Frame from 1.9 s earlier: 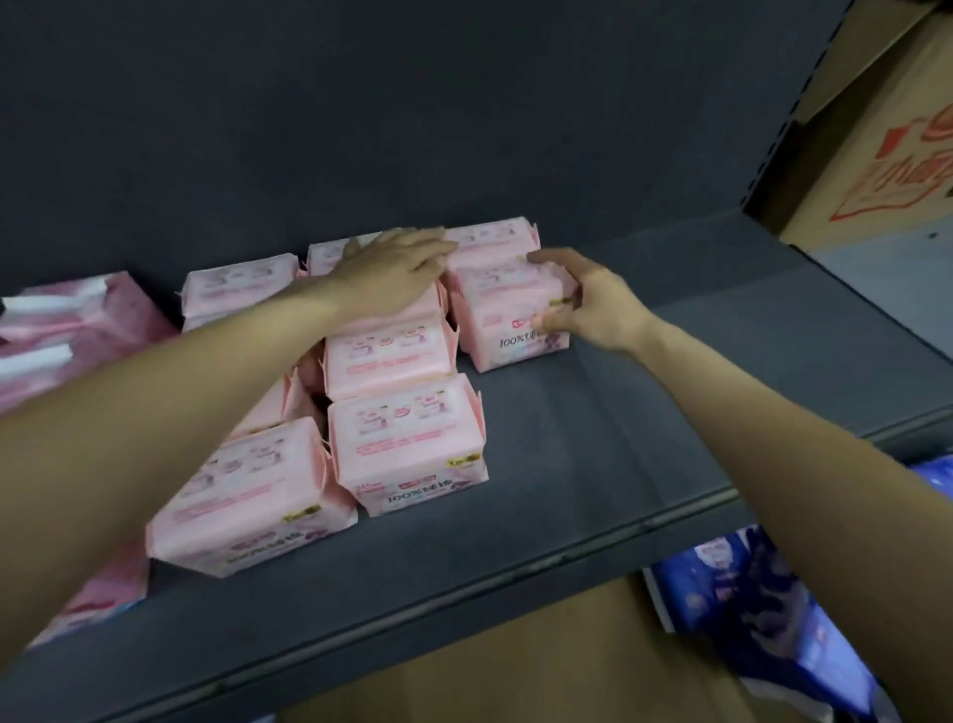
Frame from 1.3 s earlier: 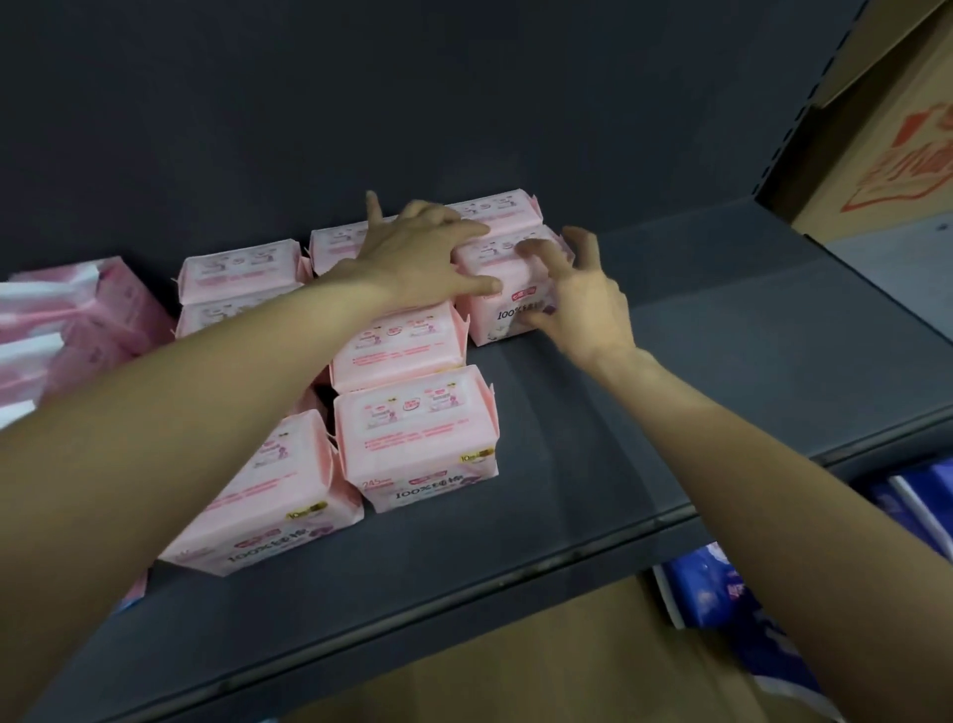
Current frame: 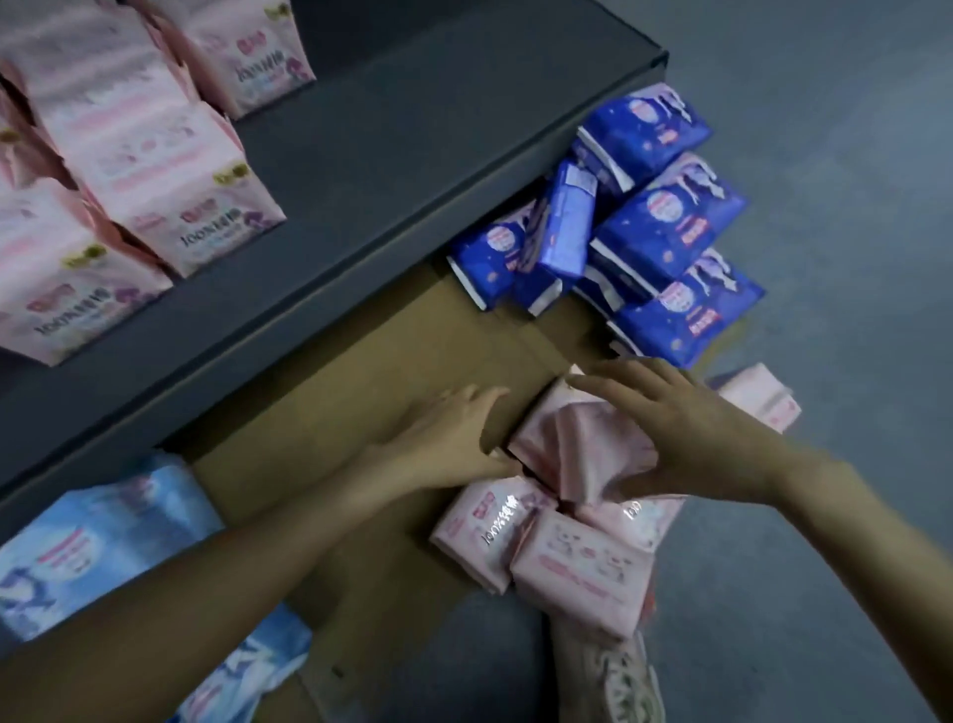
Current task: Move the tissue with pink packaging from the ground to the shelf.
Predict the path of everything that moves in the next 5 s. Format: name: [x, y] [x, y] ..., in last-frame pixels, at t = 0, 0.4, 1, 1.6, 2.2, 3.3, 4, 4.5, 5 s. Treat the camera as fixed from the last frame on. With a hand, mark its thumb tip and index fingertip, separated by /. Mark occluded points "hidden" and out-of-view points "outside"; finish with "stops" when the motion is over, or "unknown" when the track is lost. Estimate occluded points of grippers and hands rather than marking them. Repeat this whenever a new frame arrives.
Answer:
pale pink tissue pack: [488, 525] [495, 533] [377, 419] [371, 422] [350, 432] [349, 419] [299, 73] [285, 35] [281, 49]
pale pink tissue pack: [599, 447] [570, 440] [489, 366] [459, 378] [473, 420] [484, 307] [382, 114] [322, 121] [331, 123]
left hand: [522, 460]/[511, 378] [528, 513]/[512, 488] [394, 391]/[362, 359] [397, 441]/[352, 351] [370, 453]/[335, 362] [373, 428]/[335, 337] [307, 82]/outside [236, 60]/[264, 27] [488, 259]/[482, 245]
right hand: [602, 494]/[574, 373] [572, 493]/[571, 388] [483, 381]/[490, 309] [469, 402]/[479, 332] [503, 439]/[470, 363] [500, 299]/[512, 236] [416, 126]/[396, 42] [354, 136]/[324, 45] [544, 284]/[521, 262]

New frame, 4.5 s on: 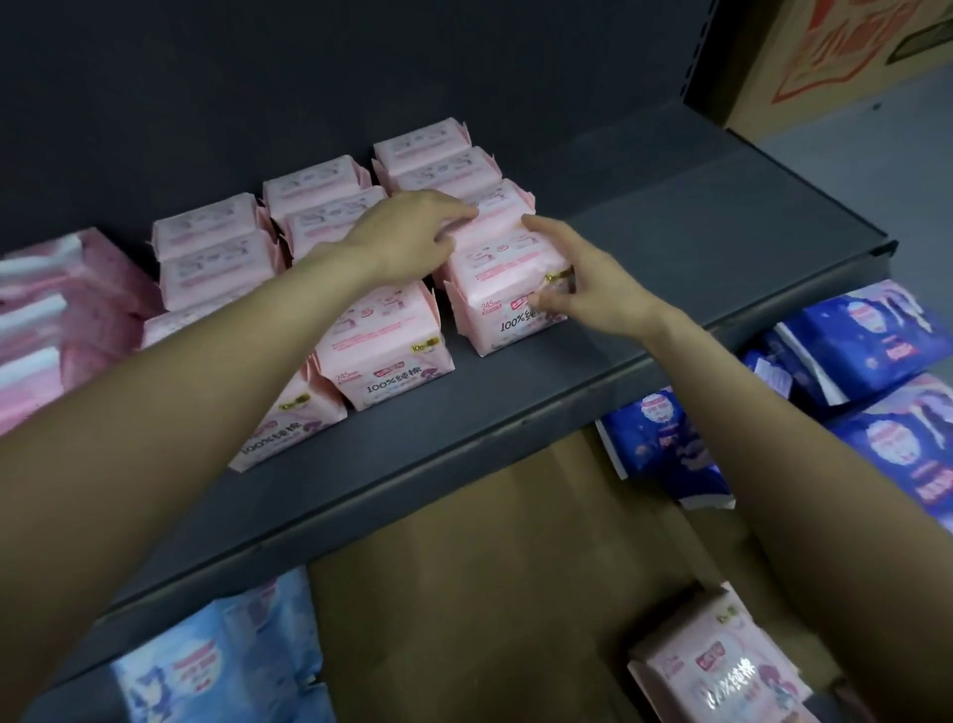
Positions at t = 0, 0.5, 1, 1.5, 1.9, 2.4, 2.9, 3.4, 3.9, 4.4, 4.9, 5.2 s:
pale pink tissue pack: [718, 663] [718, 663] [718, 664] [684, 668] [612, 565] [521, 519] [585, 276] [599, 142] [532, 137] [536, 109] stops
pale pink tissue pack: outside outside outside outside [722, 668] [672, 554] [768, 384] [690, 251] [586, 198] [535, 190] [534, 164] [534, 164]
left hand: [447, 232]/[476, 204] [668, 499]/[660, 471] outside/[691, 609] outside/[676, 611] [624, 624]/[603, 505] [534, 554]/[510, 446] [591, 324]/[544, 184] [595, 166]/[583, 86] [529, 151]/[526, 90] [511, 112]/[526, 103] [622, 133]/[634, 120] [771, 347]/[765, 341]
right hand: [532, 302]/[524, 223] [729, 531]/[699, 489] outside/[812, 711] outside [728, 696]/[742, 603] [696, 598]/[702, 497] [871, 456]/[823, 322] [740, 286]/[742, 188] [628, 210]/[627, 148] [550, 187]/[560, 131] [652, 200]/[651, 163] [820, 400]/[799, 386]

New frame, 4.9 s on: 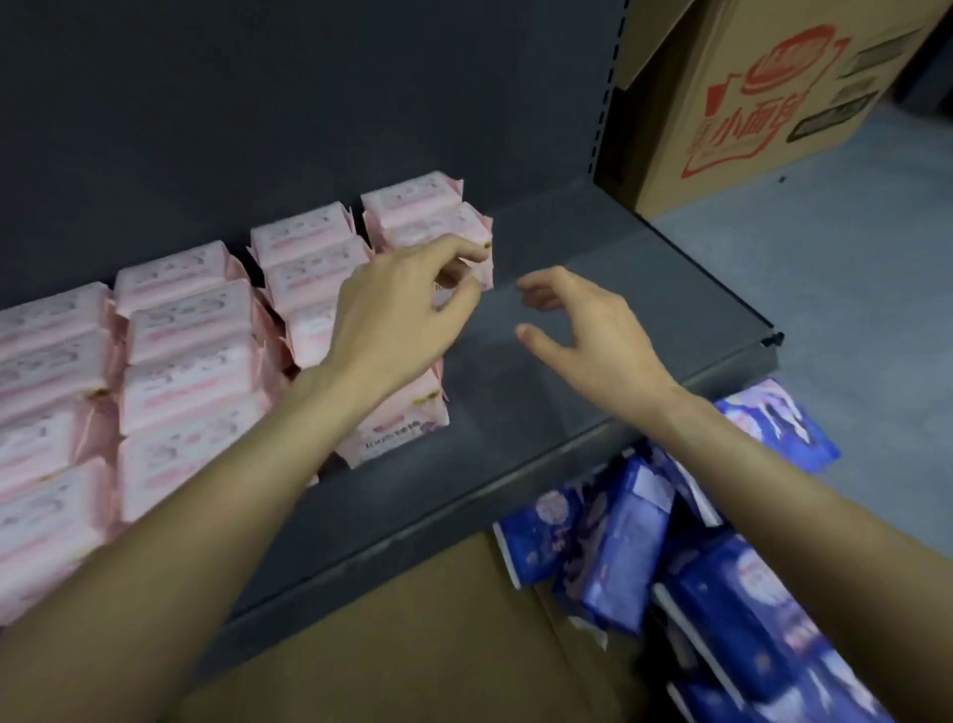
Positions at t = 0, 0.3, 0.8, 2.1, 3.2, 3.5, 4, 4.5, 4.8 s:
pale pink tissue pack: outside outside outside outside [471, 308] [480, 287] stops
pale pink tissue pack: outside outside outside [413, 696] [432, 554] [523, 483] [578, 361] [515, 355] [512, 356]
left hand: [471, 265]/[488, 249] [606, 534]/[610, 514] outside outside/[395, 656] [438, 642]/[426, 532] [473, 567]/[539, 528] [511, 441]/[578, 358] [485, 395]/[482, 338] [475, 394]/[467, 342]
right hand: [518, 325]/[519, 284] [678, 576]/[664, 547] outside outside/[582, 676] [471, 327]/[435, 275] [548, 408]/[506, 363] [617, 384]/[610, 308] [544, 381]/[553, 350] [546, 370]/[550, 344]

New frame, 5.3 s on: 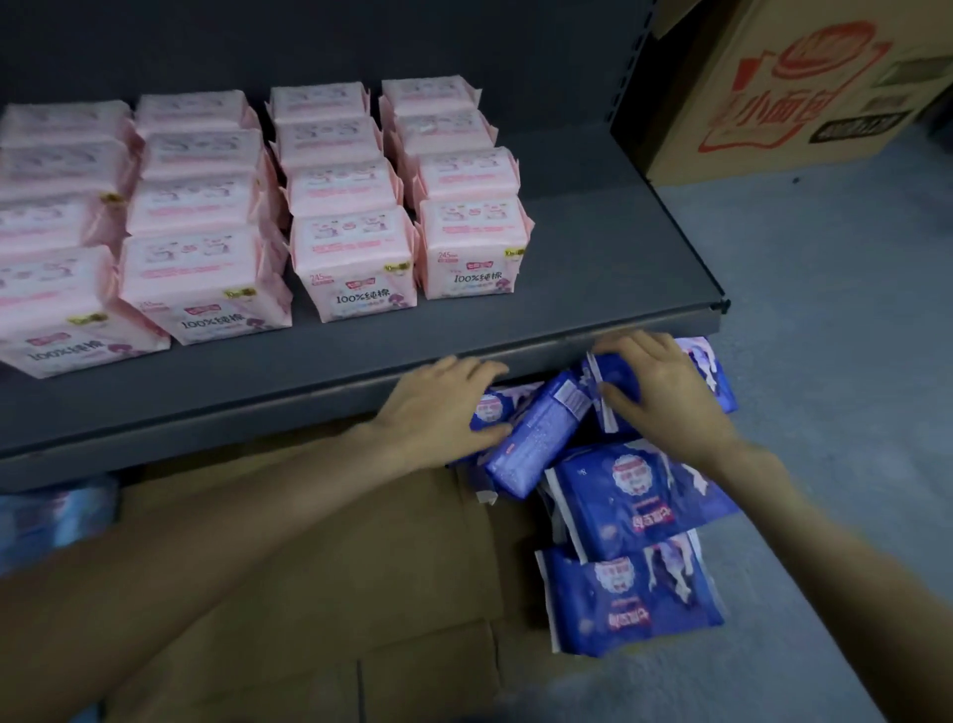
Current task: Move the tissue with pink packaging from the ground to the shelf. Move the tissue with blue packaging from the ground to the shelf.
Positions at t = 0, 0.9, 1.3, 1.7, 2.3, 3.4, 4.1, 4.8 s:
light blue tissue pack: hidden outside [20, 575] [107, 587] [187, 595] [653, 103] [605, 102] [603, 94]
light blue tissue pack: hidden outside outside outside outside [588, 62] [538, 97] [535, 87]
left hand: [514, 418]/[509, 357] outside outside outside [85, 708]/outside [577, 96]/[534, 29] [523, 113]/[511, 55] [522, 134]/[507, 142]
right hand: [604, 386]/[597, 358] outside outside/[51, 483] [130, 624]/[72, 529] [194, 649]/[158, 542] [656, 124]/[655, 34] [617, 107]/[617, 38] [595, 140]/[587, 119]

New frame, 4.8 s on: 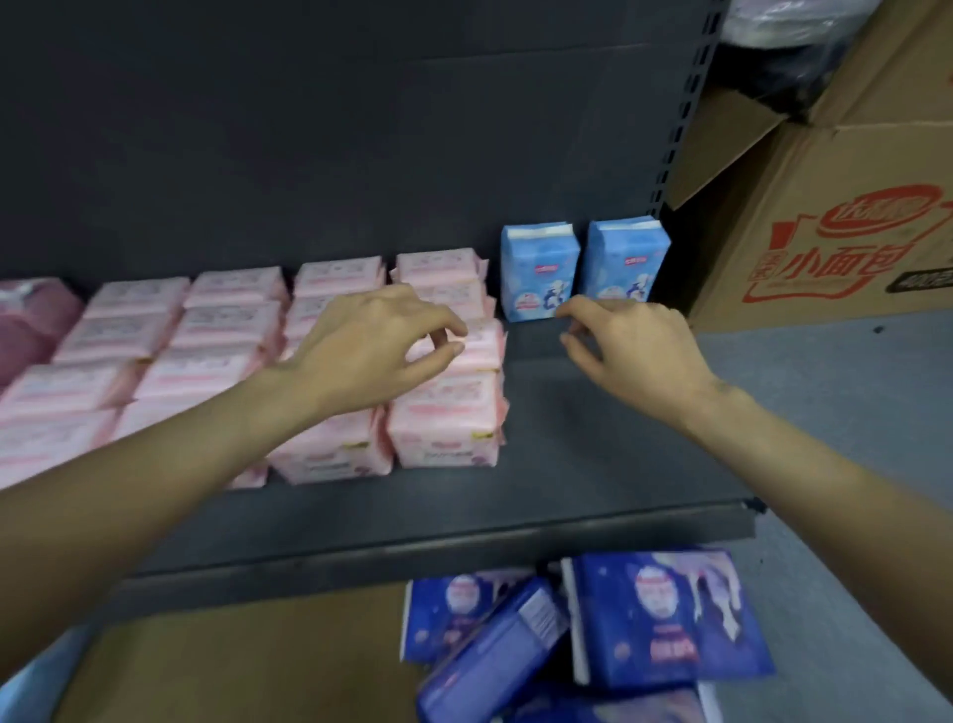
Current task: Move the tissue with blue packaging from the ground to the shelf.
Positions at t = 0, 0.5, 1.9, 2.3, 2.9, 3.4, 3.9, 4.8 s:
light blue tissue pack: outside outside outside outside [138, 568] [577, 326] [537, 308] [555, 294]
light blue tissue pack: [76, 633] [76, 633] outside outside [477, 481] [683, 327] [617, 302] [642, 289]
left hand: [462, 340]/[462, 337] outside outside outside [39, 665]/[56, 490] [602, 340]/[606, 260] [529, 323]/[549, 250] [268, 566]/[291, 535]
right hand: [567, 329]/[563, 307] [37, 718]/[19, 706] outside outside [325, 686]/[379, 463] [706, 353]/[751, 291] [654, 319]/[672, 268] [357, 490]/[346, 465]

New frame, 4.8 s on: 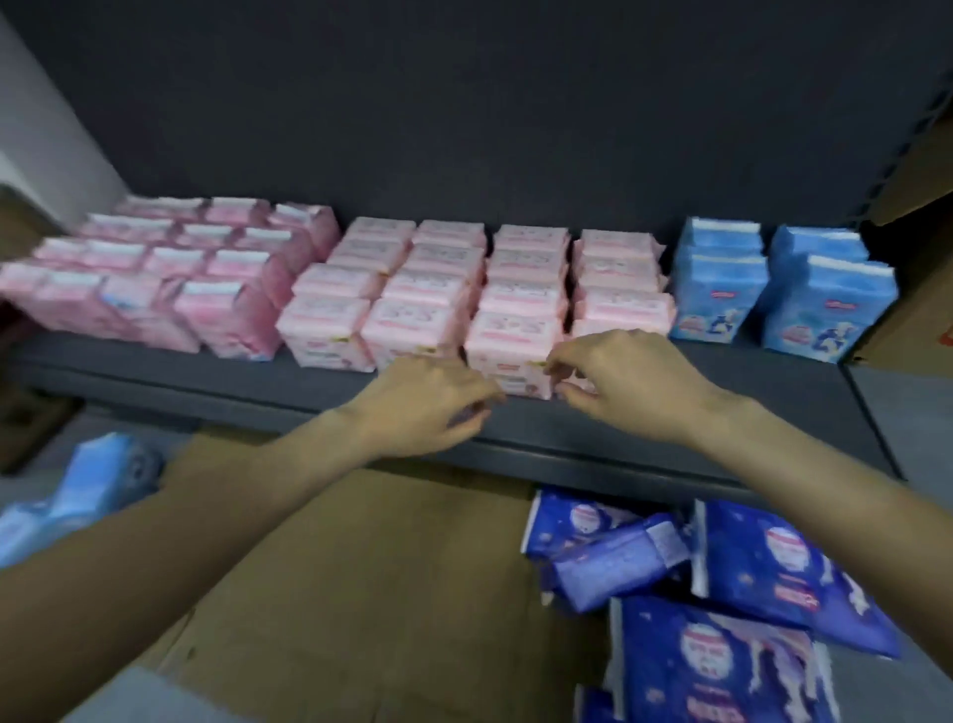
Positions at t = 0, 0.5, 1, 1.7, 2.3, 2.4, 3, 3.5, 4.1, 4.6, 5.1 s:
light blue tissue pack: [27, 532] [27, 532] [44, 541] [43, 596] [49, 584] [39, 581] [288, 459] [702, 329] [719, 335] [721, 335] [727, 333]
light blue tissue pack: [107, 474] [107, 474] [83, 491] [65, 538] [163, 544] [150, 539] [415, 453] [835, 361] [846, 394] [838, 346] [811, 345]
left hand: [482, 410]/[490, 402] [20, 538]/[1, 501] [34, 557]/outside outside [14, 599]/outside outside [260, 454]/[261, 385] [731, 326]/[731, 249] [746, 334]/[753, 275] [730, 350]/[752, 277] [737, 348]/[748, 272]
right hand: [552, 375]/[541, 361] [151, 484]/[129, 460] [49, 523]/[92, 431] [53, 574]/[53, 505] [155, 575]/[146, 505] [130, 572]/[139, 496] [362, 459]/[428, 380] [811, 377]/[837, 290] [865, 435]/[917, 376] [843, 344]/[837, 301] [803, 356]/[824, 296]

